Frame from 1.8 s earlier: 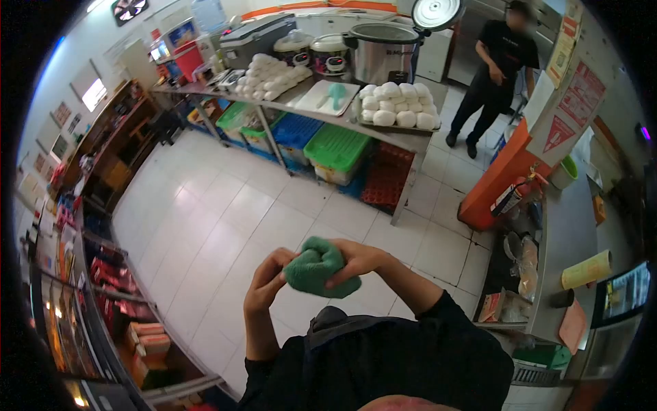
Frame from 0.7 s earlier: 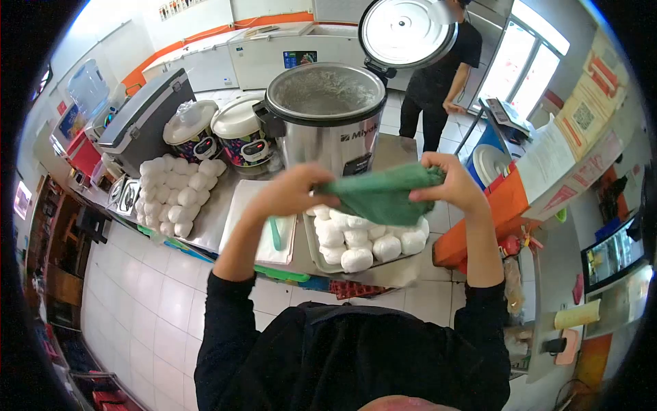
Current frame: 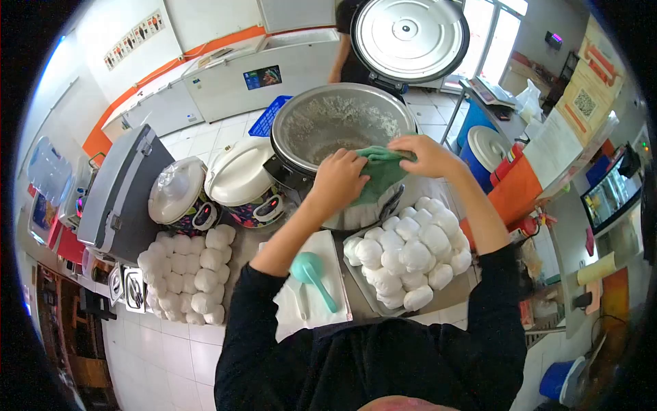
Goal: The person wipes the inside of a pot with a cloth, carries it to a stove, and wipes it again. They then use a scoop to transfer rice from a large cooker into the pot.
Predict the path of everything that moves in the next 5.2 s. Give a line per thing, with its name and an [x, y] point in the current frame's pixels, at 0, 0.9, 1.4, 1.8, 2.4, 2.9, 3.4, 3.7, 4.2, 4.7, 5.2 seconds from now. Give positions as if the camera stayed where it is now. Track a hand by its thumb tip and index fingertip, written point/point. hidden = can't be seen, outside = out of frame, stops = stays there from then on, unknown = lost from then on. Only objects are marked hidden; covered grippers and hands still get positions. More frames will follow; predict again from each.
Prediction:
green cloth: [378, 172] [357, 173] [348, 153] [340, 117] outside [625, 194] [560, 332] [507, 390] outside outside hidden
metal rice cooker inner pot: [344, 132] [343, 131] [341, 120] [332, 117] [394, 93] [570, 218] [539, 332] [493, 371] outside outside hidden
teal plastic rice scoop: [311, 273] [311, 273] [311, 273] [311, 273] [311, 273] [311, 273] [311, 273] [310, 270] [380, 286] [515, 368] hidden
left hand: [367, 174]/[363, 163] [312, 162]/[283, 156] [278, 170]/[259, 164] [275, 172]/[258, 165] [274, 168]/[255, 161] [278, 169]/[265, 154] [275, 197]/[265, 191] [330, 281]/[307, 280] [386, 322]/[373, 312] [516, 395]/[519, 380] unknown
right hand: [404, 162]/[394, 147] [389, 154]/[379, 152] [392, 135]/[377, 132] [381, 96]/[365, 93] outside unknown

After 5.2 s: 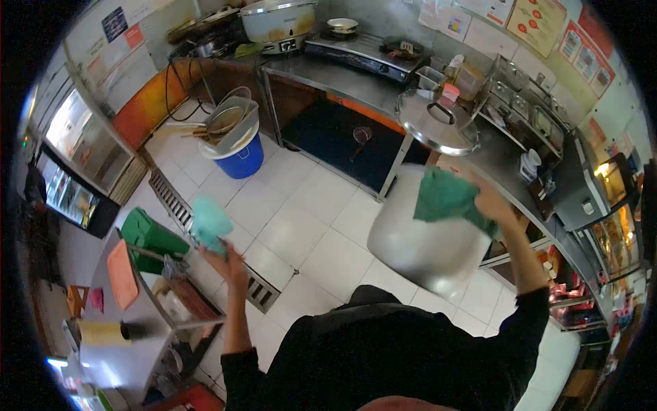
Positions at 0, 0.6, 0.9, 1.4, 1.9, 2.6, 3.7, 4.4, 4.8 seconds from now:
green cloth: [450, 197] [333, 55] [330, 48] [321, 59] [302, 78] [372, 68] [376, 79] stops
metal rice cooker inner pot: [431, 228] [343, 77] [329, 72] [323, 52] [319, 54] [304, 54] stops
teal plastic rice scoop: [210, 225] [227, 128] [209, 107] [241, 60] [247, 58] [264, 31] [347, 65] [335, 65] outside
left hand: [230, 244]/[207, 236] [233, 136]/[216, 133] [215, 109]/[203, 110] [243, 64]/[232, 61] [247, 62]/[241, 58] [263, 37]/[262, 35] [244, 48]/[243, 49] [262, 41]/[261, 40] [254, 29]/[252, 28]
right hand: [477, 196]/[471, 185] [340, 35]/[339, 33] [329, 26]/[329, 23] [314, 34]/[316, 29] [297, 53]/[300, 45] [353, 35]/[362, 28] [345, 58]/[350, 60] [334, 59]/[339, 60] outside

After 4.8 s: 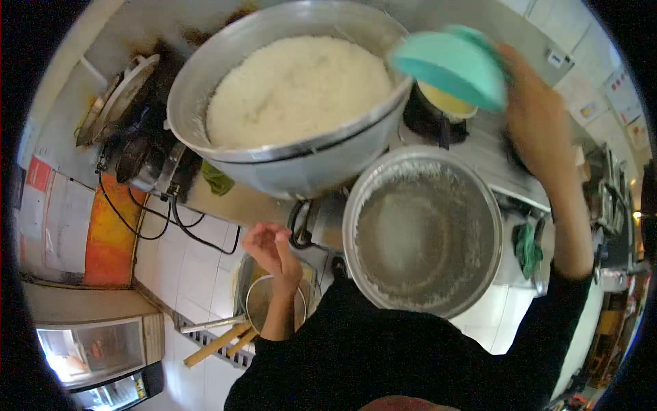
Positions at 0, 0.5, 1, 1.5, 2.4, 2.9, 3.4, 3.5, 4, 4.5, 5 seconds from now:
teal plastic rice scoop: [454, 68] [298, 82] [304, 108] [300, 64] [421, 222] [435, 89] [335, 62] [336, 68] [325, 97] [327, 53] [434, 214]
left hand: [280, 231]/[263, 224] [232, 278]/[223, 277] [229, 281]/[221, 280] [223, 281]/[215, 280] [257, 282]/[244, 277] [273, 319]/[255, 317] [233, 309]/[222, 308] [233, 308]/[221, 307] [235, 300]/[223, 299] [222, 301]/[209, 299] [245, 278]/[230, 272]
right hand: [505, 82]/[498, 49] [315, 64]/[314, 61] [324, 93]/[320, 85] [336, 71]/[342, 72] [455, 210]/[440, 189] [473, 74]/[470, 59] [352, 43]/[354, 41] [356, 49]/[357, 46] [351, 86]/[356, 80] [364, 55]/[366, 56] [474, 198]/[461, 176]

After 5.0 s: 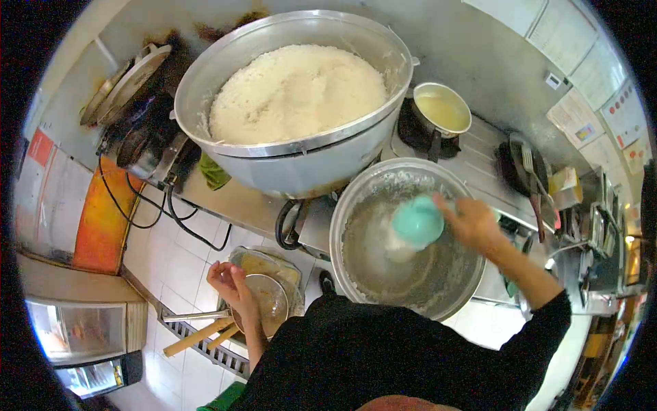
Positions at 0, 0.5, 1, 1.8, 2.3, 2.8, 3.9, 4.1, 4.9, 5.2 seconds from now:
teal plastic rice scoop: [419, 221] [316, 34] [309, 74] [324, 60] [436, 200] [298, 31] [284, 115] [292, 112] [427, 208] [281, 35]
left hand: [232, 267]/[219, 260] [219, 267]/[206, 263] [217, 289]/[207, 288] [210, 294]/[200, 292] [215, 285]/[201, 283] [212, 264]/[199, 260] [204, 290]/[195, 289] [199, 290]/[189, 289] [204, 286]/[191, 283] [194, 286]/[182, 285]
right hand: [459, 208]/[447, 186] [334, 26]/[334, 21] [325, 62]/[328, 61] [348, 62]/[358, 62] [476, 185]/[459, 164] [327, 19]/[324, 12] [299, 112]/[303, 110] [313, 112]/[314, 111] [467, 196]/[454, 175] [308, 19]/[307, 12]

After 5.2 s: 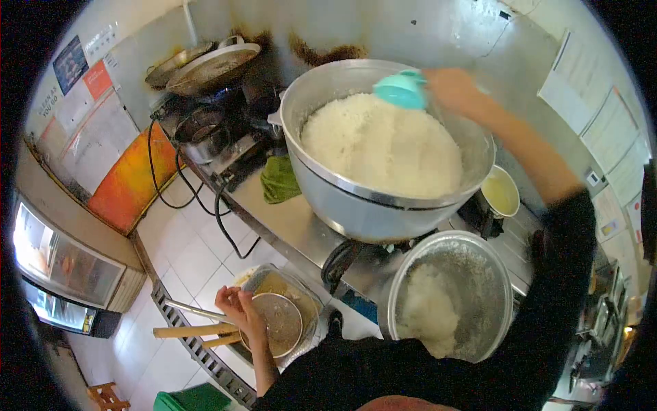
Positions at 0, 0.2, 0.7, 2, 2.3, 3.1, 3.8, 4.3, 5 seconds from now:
teal plastic rice scoop: [402, 90] [349, 103] [354, 128] [475, 305] [416, 87] [387, 129] [401, 167] [526, 195] [382, 82]
left hand: [238, 291]/[224, 286] [217, 311]/[203, 308] [218, 318]/[208, 316] [234, 294]/[220, 289] [236, 277]/[222, 272] [240, 295]/[230, 292] [224, 298]/[214, 295] stops
right hand: [431, 86]/[429, 78] [373, 95]/[375, 95] [373, 127]/[378, 123] [508, 297]/[502, 279] [445, 89]/[443, 76] [407, 125]/[407, 123] [417, 177]/[423, 178] [535, 197]/[530, 179] [403, 83]/[400, 74]

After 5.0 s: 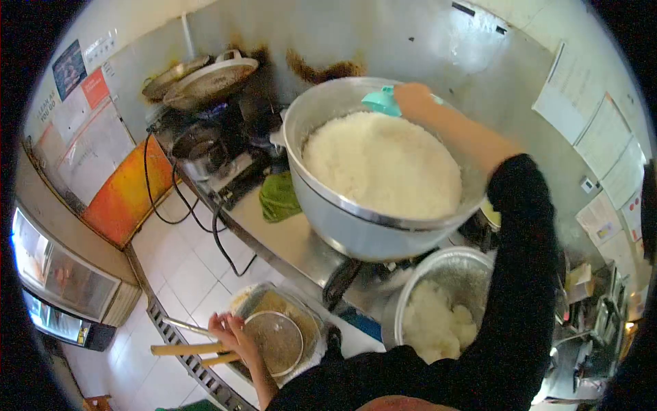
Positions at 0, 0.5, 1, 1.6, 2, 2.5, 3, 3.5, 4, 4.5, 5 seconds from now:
teal plastic rice scoop: [383, 102] [365, 134] [381, 179] [423, 147] [502, 282] [398, 112] [338, 130] [337, 163] [404, 162] [481, 313] [384, 114]
left hand: [229, 316]/[216, 312] [229, 328]/[221, 325] [225, 326]/[217, 323] [216, 319]/[206, 315] [231, 306]/[219, 300] [217, 311]/[206, 306] [222, 336]/[213, 335] [217, 341]/[209, 339] [215, 325]/[206, 323] [231, 303]/[222, 298] [220, 303]/[210, 299]
right hand: [404, 102]/[401, 93] [383, 126]/[384, 125] [394, 186]/[399, 182] [442, 158]/[444, 165] [521, 279]/[515, 263] [426, 111]/[423, 95] [360, 124]/[362, 123] [358, 161]/[361, 158] [421, 173]/[428, 176] [514, 294]/[506, 285] [401, 110]/[400, 105]

